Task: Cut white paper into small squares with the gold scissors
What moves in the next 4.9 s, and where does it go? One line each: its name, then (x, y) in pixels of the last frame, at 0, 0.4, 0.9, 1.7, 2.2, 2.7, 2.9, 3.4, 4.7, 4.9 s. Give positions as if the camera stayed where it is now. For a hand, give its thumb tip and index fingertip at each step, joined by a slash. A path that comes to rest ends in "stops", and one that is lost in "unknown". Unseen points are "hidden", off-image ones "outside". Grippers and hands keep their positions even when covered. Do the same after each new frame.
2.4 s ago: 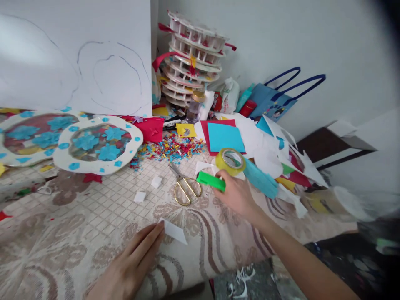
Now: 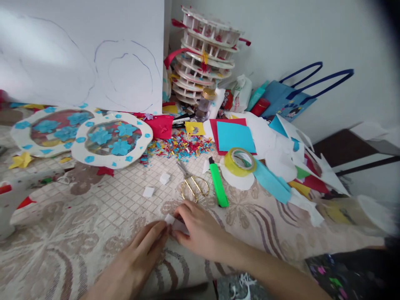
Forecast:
white paper strip: (177, 225) (174, 224) (172, 217) (186, 177) (186, 182) (179, 182) (178, 183) (178, 184) (176, 186) (176, 187)
right hand: (175, 232)/(175, 221) (176, 228)/(175, 223) (179, 222)/(176, 219) (217, 179)/(217, 167) (217, 172)/(218, 164) (176, 180)/(176, 181) (176, 181)/(177, 183) stops

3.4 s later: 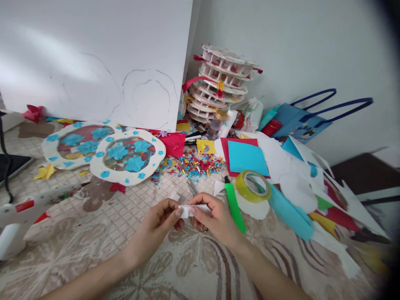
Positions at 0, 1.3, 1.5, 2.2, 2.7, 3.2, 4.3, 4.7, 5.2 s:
gold scissors: (199, 215) (199, 215) (199, 215) (199, 215) (204, 211) (193, 230) (185, 229) stops
white paper strip: (191, 210) (188, 213) (188, 213) (189, 200) (177, 184) (171, 179) (183, 194) stops
left hand: (184, 210)/(183, 216) (186, 212)/(183, 219) (186, 211)/(183, 219) (175, 201)/(173, 208) (165, 187)/(162, 192) (160, 186)/(159, 191) (171, 196)/(169, 203) (171, 198)/(169, 206) (171, 199)/(170, 207)
right hand: (190, 208)/(190, 209) (189, 208)/(189, 211) (189, 208)/(190, 210) (211, 195)/(212, 200) (212, 221)/(209, 206) (186, 238)/(190, 236) (177, 232)/(180, 238) stops

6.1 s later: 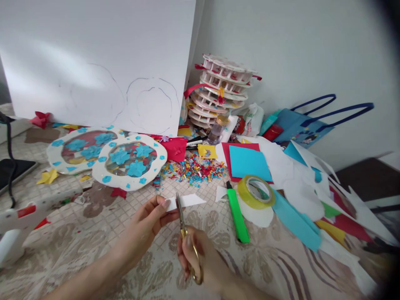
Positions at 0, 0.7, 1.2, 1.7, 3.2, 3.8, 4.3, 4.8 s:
gold scissors: (186, 234) (196, 235) (215, 213) (189, 225) (200, 211) (202, 211) (193, 216) (196, 196)
left hand: (170, 201)/(169, 206) (175, 203)/(172, 209) (168, 208)/(165, 220) (171, 192)/(174, 193) (181, 217)/(186, 212) (177, 211)/(182, 210) (178, 216)/(177, 220) (179, 226)/(177, 232)
right hand: (185, 235)/(180, 252) (204, 228)/(187, 256) (210, 208)/(207, 223) (171, 241)/(179, 235) (188, 218)/(184, 215) (190, 218)/(185, 213) (185, 221)/(182, 221) (195, 201)/(199, 202)

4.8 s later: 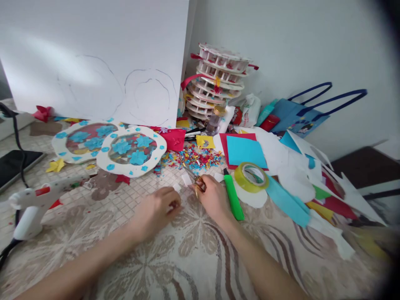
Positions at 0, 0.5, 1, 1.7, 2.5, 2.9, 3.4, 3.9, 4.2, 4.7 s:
gold scissors: (194, 180) (187, 180) (193, 186) (196, 187) (200, 187) (197, 192) (196, 197) (210, 180) (200, 187) (200, 186)
white paper strip: (186, 178) (185, 181) (184, 184) (186, 189) (189, 186) (185, 190) (185, 196) (183, 191) (186, 198) (186, 195)
small white paper square: hidden (178, 186) (172, 182) (177, 191) (169, 199) (170, 193) (176, 196) (175, 193) (178, 195) (181, 198)
left hand: (179, 205)/(178, 211) (177, 189)/(178, 187) (173, 183)/(173, 183) (178, 186)/(174, 190) (166, 201)/(174, 193) (167, 195)/(173, 191) (172, 201)/(179, 195) (172, 197)/(177, 193) (177, 202)/(184, 197) (181, 197)/(183, 198)
right hand: (194, 185)/(198, 186) (193, 185)/(190, 181) (196, 191)/(189, 177) (188, 194)/(188, 182) (191, 193)/(191, 183) (189, 197)/(187, 185) (185, 204)/(183, 192) (197, 186)/(195, 178) (183, 200)/(187, 189) (184, 200)/(189, 190)

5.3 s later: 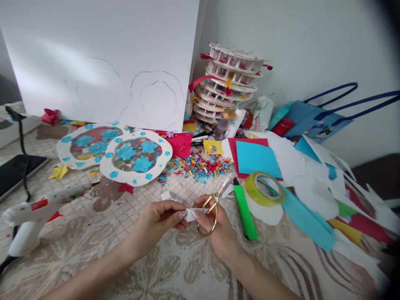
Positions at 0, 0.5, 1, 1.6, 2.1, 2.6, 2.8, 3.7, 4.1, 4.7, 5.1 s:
gold scissors: (213, 204) (212, 206) (212, 206) (211, 207) (212, 207) (212, 207) (214, 207) (192, 230) stops
white paper strip: (194, 213) (194, 213) (193, 213) (193, 213) (194, 212) (193, 214) (191, 204) (190, 194) (190, 196) stops
small white paper square: (189, 215) (190, 213) (189, 214) (190, 213) (190, 213) (188, 215) (182, 204) hidden hidden hidden hidden
left hand: (189, 215)/(191, 216) (190, 213)/(191, 216) (187, 220)/(193, 209) (185, 221)/(193, 209) (189, 208)/(188, 213) (192, 217)/(187, 215) (184, 205)/(180, 206) (179, 199)/(175, 199) stops
right hand: (195, 213)/(198, 205) (196, 211)/(198, 206) (195, 211)/(197, 209) (194, 211)/(197, 209) (196, 211)/(199, 207) (195, 212)/(196, 209) (209, 213)/(199, 213) (183, 237)/(186, 242) (188, 238)/(187, 245) (185, 236)/(184, 247) (177, 233)/(182, 249)

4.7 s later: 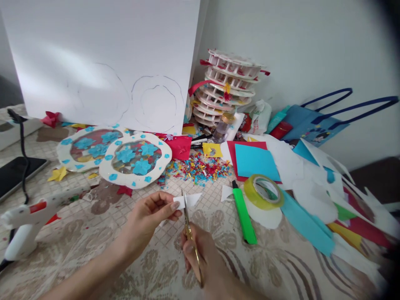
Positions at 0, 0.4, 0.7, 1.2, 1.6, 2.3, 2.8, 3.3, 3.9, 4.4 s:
green utility knife: (244, 214) (244, 214) (244, 214) (244, 214) (244, 214) (244, 214) (244, 214) (244, 214) (246, 206) (257, 202)
gold scissors: (189, 233) (188, 233) (188, 232) (196, 232) (215, 209) (223, 190) (256, 193) (222, 241) (224, 248) (224, 248)
white paper strip: (190, 200) (187, 200) (188, 200) (229, 192) stops
small white paper square: hidden hidden hidden (177, 201) (177, 211) (178, 218) stops
left hand: (179, 203)/(176, 205) (178, 202)/(175, 205) (178, 201)/(174, 203) (178, 202)/(174, 203) (178, 216)/(176, 216) (175, 212)/(178, 213) (173, 208)/(174, 211) stops
right hand: (184, 240)/(182, 251) (176, 237)/(181, 253) (179, 235)/(180, 253) (201, 229)/(184, 250) (211, 205)/(203, 224) (222, 197)/(224, 197) (246, 197)/(254, 202) (233, 255)/(228, 242) (246, 218)/(247, 198) (262, 214)/(262, 199)

